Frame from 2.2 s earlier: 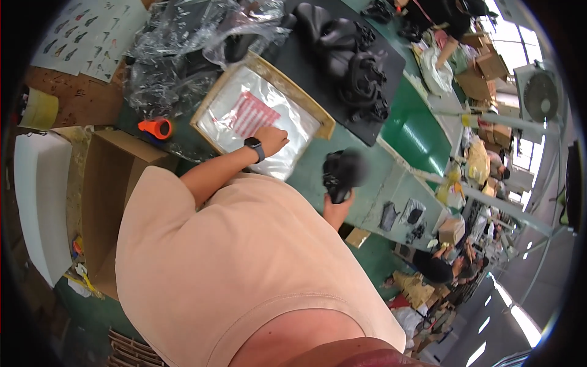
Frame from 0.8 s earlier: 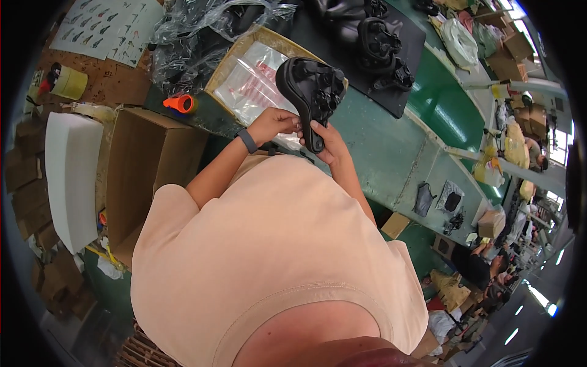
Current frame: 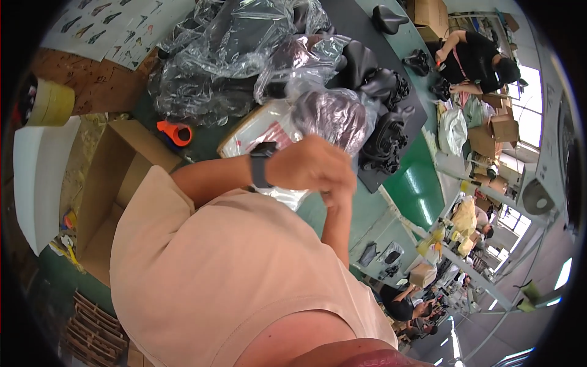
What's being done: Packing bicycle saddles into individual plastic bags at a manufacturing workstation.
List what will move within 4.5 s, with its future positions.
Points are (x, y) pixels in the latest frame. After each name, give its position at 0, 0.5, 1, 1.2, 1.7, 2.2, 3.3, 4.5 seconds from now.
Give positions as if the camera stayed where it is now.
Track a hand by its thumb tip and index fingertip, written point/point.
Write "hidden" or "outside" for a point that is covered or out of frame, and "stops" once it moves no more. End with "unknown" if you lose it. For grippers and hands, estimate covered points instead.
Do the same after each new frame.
black bicycle saddle: (330, 121) (280, 31) (258, 51) (258, 51) (258, 51) (258, 51) (258, 51) hidden
black bicycle saddle: (356, 60) (356, 60) (339, 47) (358, 60) (350, 216) (307, 236) (347, 207) (251, 44)
clear plastic bag with red print: (332, 124) (283, 39) (271, 58) (271, 57) (271, 57) (271, 57) (271, 57) hidden
clear plastic bag with red print: hidden (280, 145) (280, 145) (280, 145) (287, 160) (278, 152) (288, 180) (259, 48)
left hand: (339, 184)/(345, 182) (226, 80)/(227, 81) (244, 98)/(245, 100) (248, 101)/(248, 101) (272, 153)/(270, 149) (297, 185)/(293, 183) (261, 182)/(269, 184) (290, 135)/(294, 122)
right hand: (332, 161)/(327, 147) (346, 43)/(354, 43) (347, 35)/(355, 41) (373, 67)/(380, 68) (348, 227)/(357, 230) (298, 254)/(311, 248) (327, 244)/(323, 227) (415, 144)/(405, 137)

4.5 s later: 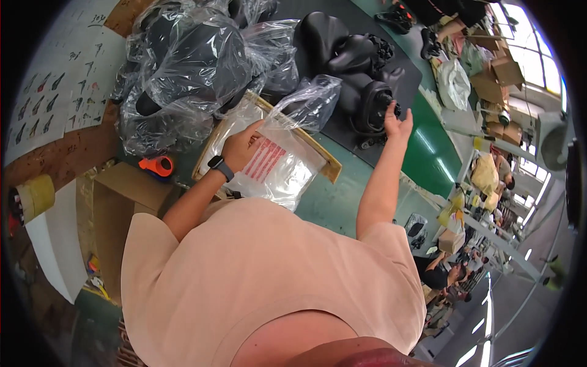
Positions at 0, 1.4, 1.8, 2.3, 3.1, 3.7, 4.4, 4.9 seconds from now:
black bicycle saddle: (374, 106) (317, 216) (306, 187) (303, 196) (297, 73) (312, 114) stops
black bicycle saddle: hidden (331, 99) (331, 99) (331, 99) (340, 103) (334, 112) (332, 183) (328, 238)
clear plastic bag with red print: (271, 161) (255, 146) (248, 168) (247, 179) (289, 78) (311, 114) stops
clear plastic bag with red print: hidden hidden hidden hidden (264, 163) (264, 163) (259, 153) (258, 152)
left hand: (258, 140)/(260, 125) (287, 179)/(285, 177) (287, 223)/(289, 221) (254, 209)/(257, 206) (236, 133)/(240, 128) (256, 167)/(257, 157) (294, 186)/(289, 181) (280, 173)/(281, 172)
right hand: (407, 108)/(394, 102) (316, 242)/(324, 229) (304, 236)/(302, 221) (292, 250)/(302, 227) (341, 132)/(362, 112) (328, 137)/(347, 124) (318, 202)/(339, 197) (327, 245)/(318, 244)

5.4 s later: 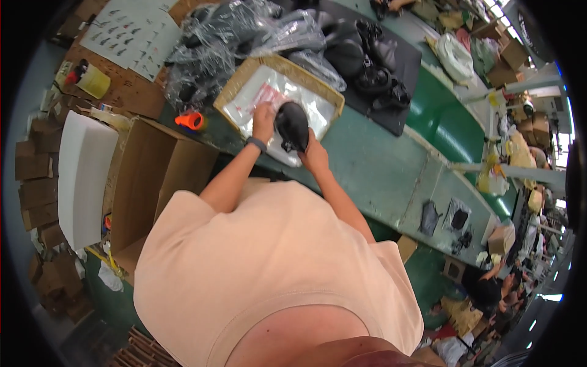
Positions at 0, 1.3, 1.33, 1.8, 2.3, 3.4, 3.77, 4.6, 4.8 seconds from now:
black bicycle saddle: (292, 126) (298, 32) stops
black bicycle saddle: (346, 57) (346, 57) (348, 59) (363, 108) (346, 172) (341, 153) (288, 100) (288, 109) (316, 101)
clear plastic bag with red print: (275, 106) (293, 34) stops
clear plastic bag with red print: hidden (285, 90) (285, 90) (285, 95) (280, 111) (289, 110) (272, 108) (256, 85) (300, 76)
left hand: (274, 110)/(276, 112) (255, 53)/(260, 54) (255, 59)/(260, 61) (285, 113)/(285, 112) (304, 128)/(301, 129) (280, 106)/(282, 112) (269, 129)/(268, 132) (263, 62)/(265, 67) (274, 101)/(279, 104)
right hand: (300, 153)/(314, 128) (352, 58)/(372, 48) (351, 55)/(371, 44) (368, 113)/(385, 120) (338, 184)/(356, 177) (329, 173)/(329, 164) (277, 129)/(277, 120) (277, 140)/(300, 115) (292, 116)/(313, 105)

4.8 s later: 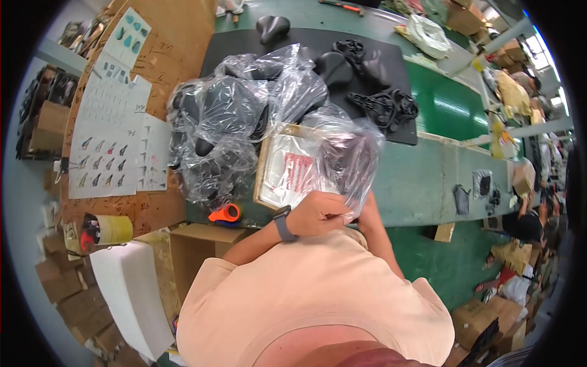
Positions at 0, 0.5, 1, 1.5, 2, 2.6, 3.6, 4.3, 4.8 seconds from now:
black bicycle saddle: (349, 163) (235, 69) (242, 68) stops
black bicycle saddle: (376, 107) (374, 105) (369, 137) (384, 200) (392, 193) (318, 188) (276, 173) (226, 111) (245, 95)
clear plastic bag with red print: (347, 165) (237, 73) (243, 68) stops
clear plastic bag with red print: (295, 172) (295, 172) (312, 179) (302, 180) (309, 175) (317, 196) (263, 200) (220, 116) (244, 96)
left hand: (341, 207)/(343, 206) (247, 89)/(255, 92) (308, 158)/(308, 156) (339, 183)/(332, 183) (325, 177)/(324, 178) (314, 214)/(316, 213) (265, 244)/(261, 228) (251, 151)/(230, 145) (340, 91)/(323, 68)
right hand: (343, 195)/(354, 173) (357, 99)/(360, 85) (352, 127)/(353, 121) (393, 225)/(406, 212) (400, 218)/(393, 209) (334, 220)/(326, 204) (281, 220)/(286, 189) (394, 204)/(404, 191) (387, 126)/(405, 126)

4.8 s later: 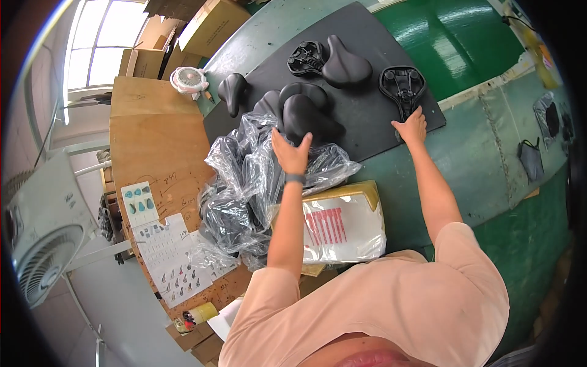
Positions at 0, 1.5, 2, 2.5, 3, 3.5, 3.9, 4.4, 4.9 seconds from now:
black bicycle saddle: (403, 89) (466, 149) stops
black bicycle saddle: (308, 120) (418, 178) (418, 178) (418, 178) (458, 225) (475, 201) stops
black bicycle saddle: (305, 94) (430, 116) (440, 175) stops
black bicycle saddle: (345, 66) (380, 126) (398, 162) stops
black bicycle saddle: (307, 59) (307, 59) (311, 60) (404, 107) (418, 105) stops
black bicycle saddle: (269, 105) (269, 105) (269, 105) (269, 105) (308, 91) (368, 119) (378, 122) stops
black bicycle saddle: (233, 91) (233, 91) (233, 91) (233, 91) (233, 91) (233, 91) (233, 91) (230, 90) (299, 86)
left hand: (308, 136)/(275, 128) (356, 138)/(343, 124) (296, 113)/(271, 119) (288, 116)/(268, 108) (315, 111)/(302, 97) (350, 160)/(349, 147) (244, 117)/(235, 111) (241, 103)/(236, 111) (293, 104)/(279, 104)
right hand: (398, 122)/(421, 107) (437, 116)/(417, 89) (326, 83)/(330, 62) (439, 122)/(438, 97) (475, 225)/(476, 239) (395, 142)/(410, 116) (327, 113)/(332, 94) (322, 116)/(325, 99) (311, 145)/(313, 130)

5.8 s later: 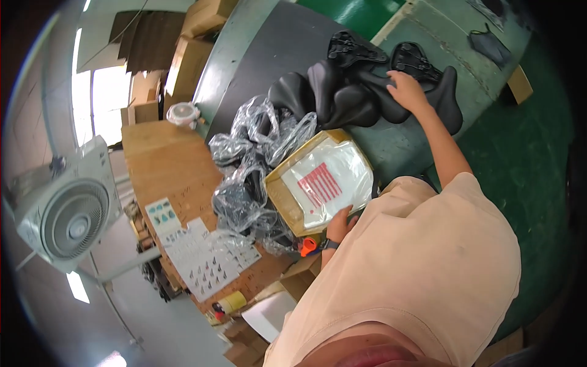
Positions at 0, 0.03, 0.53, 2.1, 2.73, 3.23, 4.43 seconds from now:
black bicycle saddle: (354, 106) (354, 106) (359, 101) (410, 166) (410, 156) (406, 159) (413, 153)
left hand: (354, 215)/(348, 202) (355, 221)/(349, 209) (374, 240)/(365, 231) (413, 187)/(395, 144) (410, 166)/(387, 138) (405, 159)/(386, 138) (417, 163)/(389, 141)
right hand: (390, 86)/(389, 73) (379, 89)/(378, 77) (334, 119)/(329, 113) (408, 200)/(424, 195) (422, 193)/(433, 176) (427, 192)/(427, 172) (430, 180)/(428, 152)

